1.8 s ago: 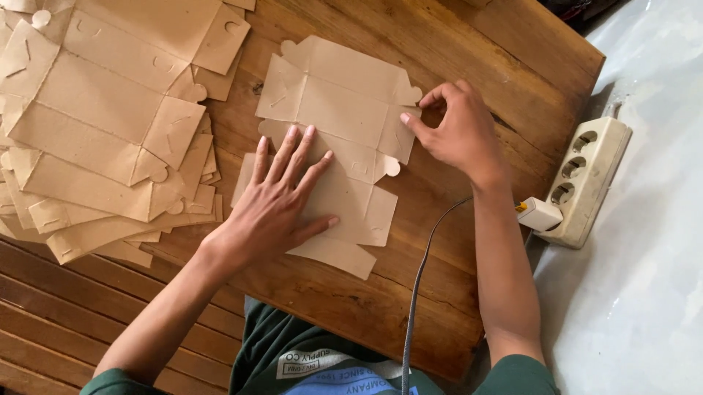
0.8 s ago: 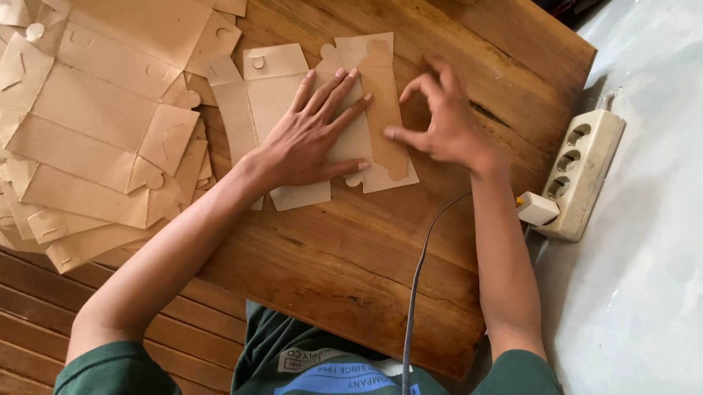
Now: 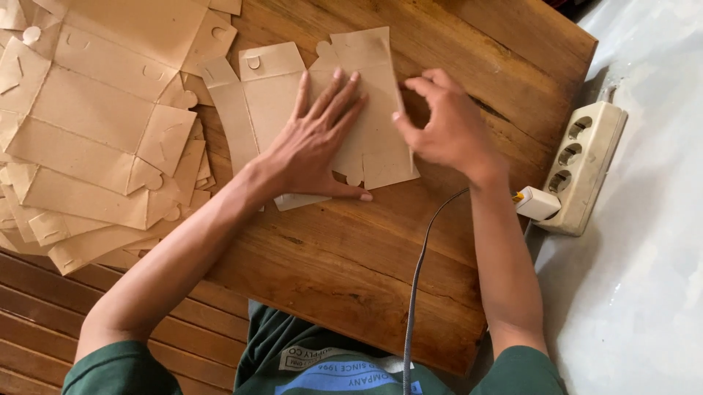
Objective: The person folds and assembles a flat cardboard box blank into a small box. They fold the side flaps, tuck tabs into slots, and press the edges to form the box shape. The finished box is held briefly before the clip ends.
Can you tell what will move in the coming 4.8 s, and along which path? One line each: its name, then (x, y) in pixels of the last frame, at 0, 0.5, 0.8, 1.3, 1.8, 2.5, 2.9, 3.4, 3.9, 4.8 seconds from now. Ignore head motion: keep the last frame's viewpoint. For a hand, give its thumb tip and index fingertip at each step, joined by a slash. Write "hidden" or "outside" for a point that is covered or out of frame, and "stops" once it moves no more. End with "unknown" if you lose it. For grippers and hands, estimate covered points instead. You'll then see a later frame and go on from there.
brown cardboard box blank: (316, 116) (327, 105) (325, 87) (324, 74) (325, 74) (304, 81) (296, 80) (305, 83) stops
left hand: (369, 199)/(367, 91) (369, 136)/(373, 137) (362, 110)/(368, 112) (366, 90)/(368, 92) (377, 136)/(376, 127) (350, 145)/(350, 56) (249, 35)/outside (336, 98)/(337, 41) stops
right hand: (392, 121)/(403, 88) (445, 97)/(415, 107) (444, 118)/(429, 103) (424, 94)/(441, 117) (425, 90)/(419, 110) (361, 93)/(353, 58) (309, 143)/(324, 82) (324, 135)/(358, 77) (342, 64)/(370, 16) (330, 157)/(356, 101)

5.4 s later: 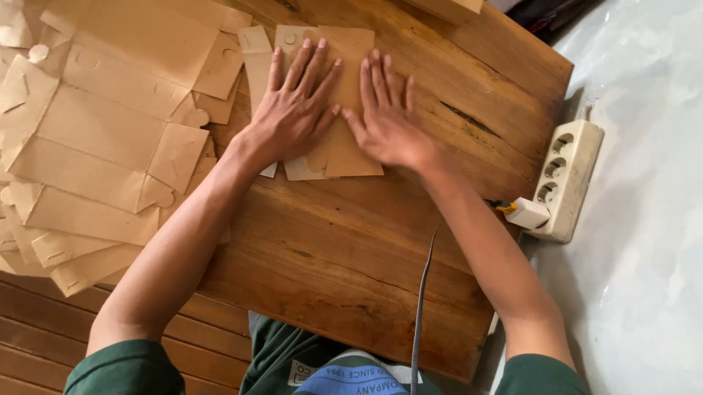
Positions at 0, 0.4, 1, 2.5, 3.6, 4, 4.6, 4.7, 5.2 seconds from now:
brown cardboard box blank: (316, 101) (316, 103) (314, 102) (319, 99) (329, 129) (332, 118) (357, 116) (369, 114) (373, 117)
left hand: (339, 108)/(342, 59) (340, 109)/(342, 61) (340, 109)/(343, 59) (328, 73)/(325, 68) (299, 81)/(266, 43) (286, 72)/(250, 42) (312, 45)/(319, 50) (338, 73)/(346, 79) (350, 136)/(345, 72)
right hand: (339, 107)/(366, 56) (343, 88)/(370, 41) (349, 171)/(372, 116) (367, 108)/(375, 106) (373, 117)/(379, 95) (351, 144)/(375, 80) (351, 132)/(356, 79) (371, 97)/(361, 105) (350, 141)/(359, 80)

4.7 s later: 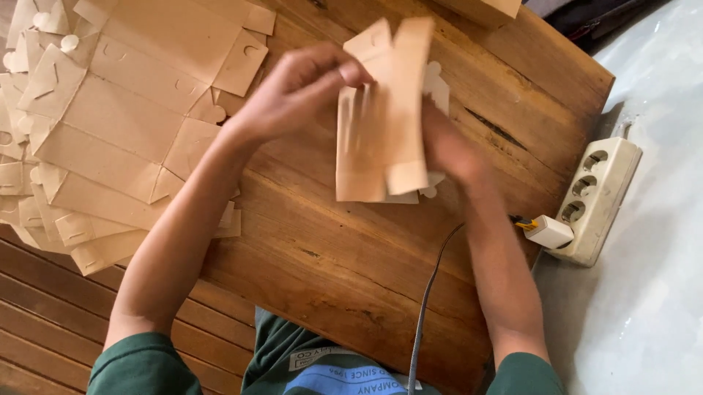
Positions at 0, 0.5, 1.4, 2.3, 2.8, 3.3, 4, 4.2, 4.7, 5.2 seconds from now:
left hand: (356, 76)/(364, 82) (366, 139)/(366, 73) (376, 183)/(373, 129) (363, 99)/(354, 47) (372, 167)/(370, 116) (370, 157)/(365, 103) (362, 77)/(344, 25) (360, 68)/(341, 19) (375, 176)/(378, 126) (444, 175)/(445, 150)
right hand: (390, 101)/(380, 108) (365, 145)/(380, 82) (376, 146)/(381, 77) (383, 146)/(381, 79) (379, 147)/(381, 78) (377, 148)/(383, 78) (382, 148)/(381, 79) (380, 149)/(381, 79) (392, 134)/(398, 83) (462, 126)/(447, 112)

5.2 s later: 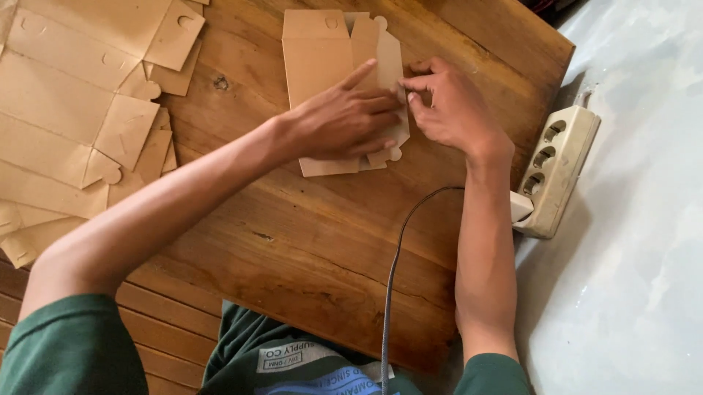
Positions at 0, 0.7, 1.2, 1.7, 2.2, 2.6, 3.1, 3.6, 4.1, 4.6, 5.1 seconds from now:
brown cardboard box blank: (345, 93) (306, 96) (305, 78) (301, 63) (302, 65) (303, 66) (299, 67) (296, 66) (307, 66) (320, 62) (314, 69)
left hand: (395, 149)/(399, 124) (305, 119)/(245, 118) (363, 160)/(370, 95) (339, 85)/(309, 108) (343, 94)/(340, 107) (345, 98)/(340, 113) (359, 113)/(349, 117) (355, 118)/(348, 116) (290, 122)/(293, 103) (322, 110)/(310, 71) (313, 127)/(318, 112)
right hand: (412, 98)/(398, 84) (409, 103)/(399, 84) (415, 100)/(402, 78) (413, 108)/(389, 85) (370, 117)/(379, 118) (359, 122)/(379, 125) (357, 132)/(356, 117) (348, 129)/(373, 140) (356, 113)/(369, 120) (354, 96)/(353, 104) (336, 113)/(336, 118)

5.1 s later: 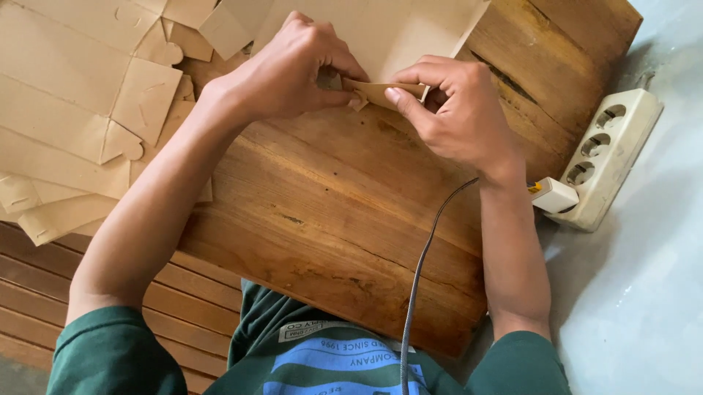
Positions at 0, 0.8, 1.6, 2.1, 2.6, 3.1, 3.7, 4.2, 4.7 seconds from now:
brown cardboard box blank: (362, 35) (364, 39) (360, 41) (356, 41) (363, 42) (366, 43) (366, 44) (360, 46) (387, 71)
left hand: (353, 103)/(361, 87) (365, 105)/(354, 89) (346, 109)/(343, 99) (352, 113)/(351, 99) (354, 109)/(369, 75) (350, 123)/(367, 88) (356, 108)/(365, 98) (355, 114)/(362, 102) (403, 126)/(382, 117)
right hand: (387, 91)/(386, 96) (377, 110)/(376, 105) (373, 112)/(376, 114) (373, 116)/(372, 110) (376, 113)/(370, 101) (375, 118)/(381, 105) (375, 115)/(382, 110) (512, 3)/(493, 34) (492, 10)/(470, 18)

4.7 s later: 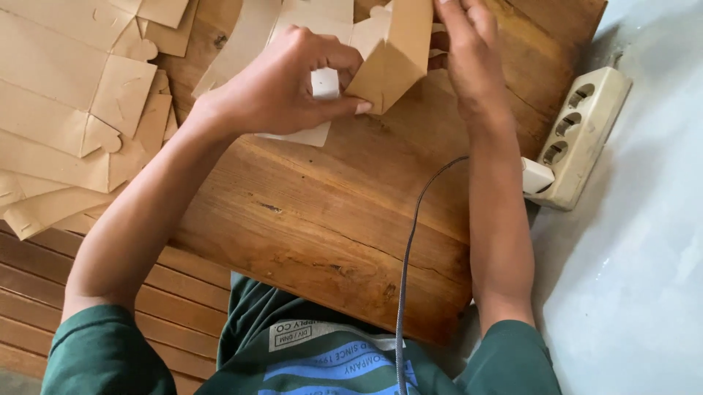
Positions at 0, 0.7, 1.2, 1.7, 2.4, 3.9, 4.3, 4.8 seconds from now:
brown cardboard box blank: (346, 53) (385, 30) (340, 14) (376, 34) (415, 33) (432, 29) (428, 34) (421, 37)
left hand: (365, 105)/(343, 96) (322, 59)/(329, 54) unknown
right hand: outside/(423, 1) outside (349, 76)/(388, 19) (364, 98)/(362, 89) (374, 89)/(376, 99) (365, 56)/(365, 71) (361, 61)/(362, 73) (357, 64)/(361, 74)

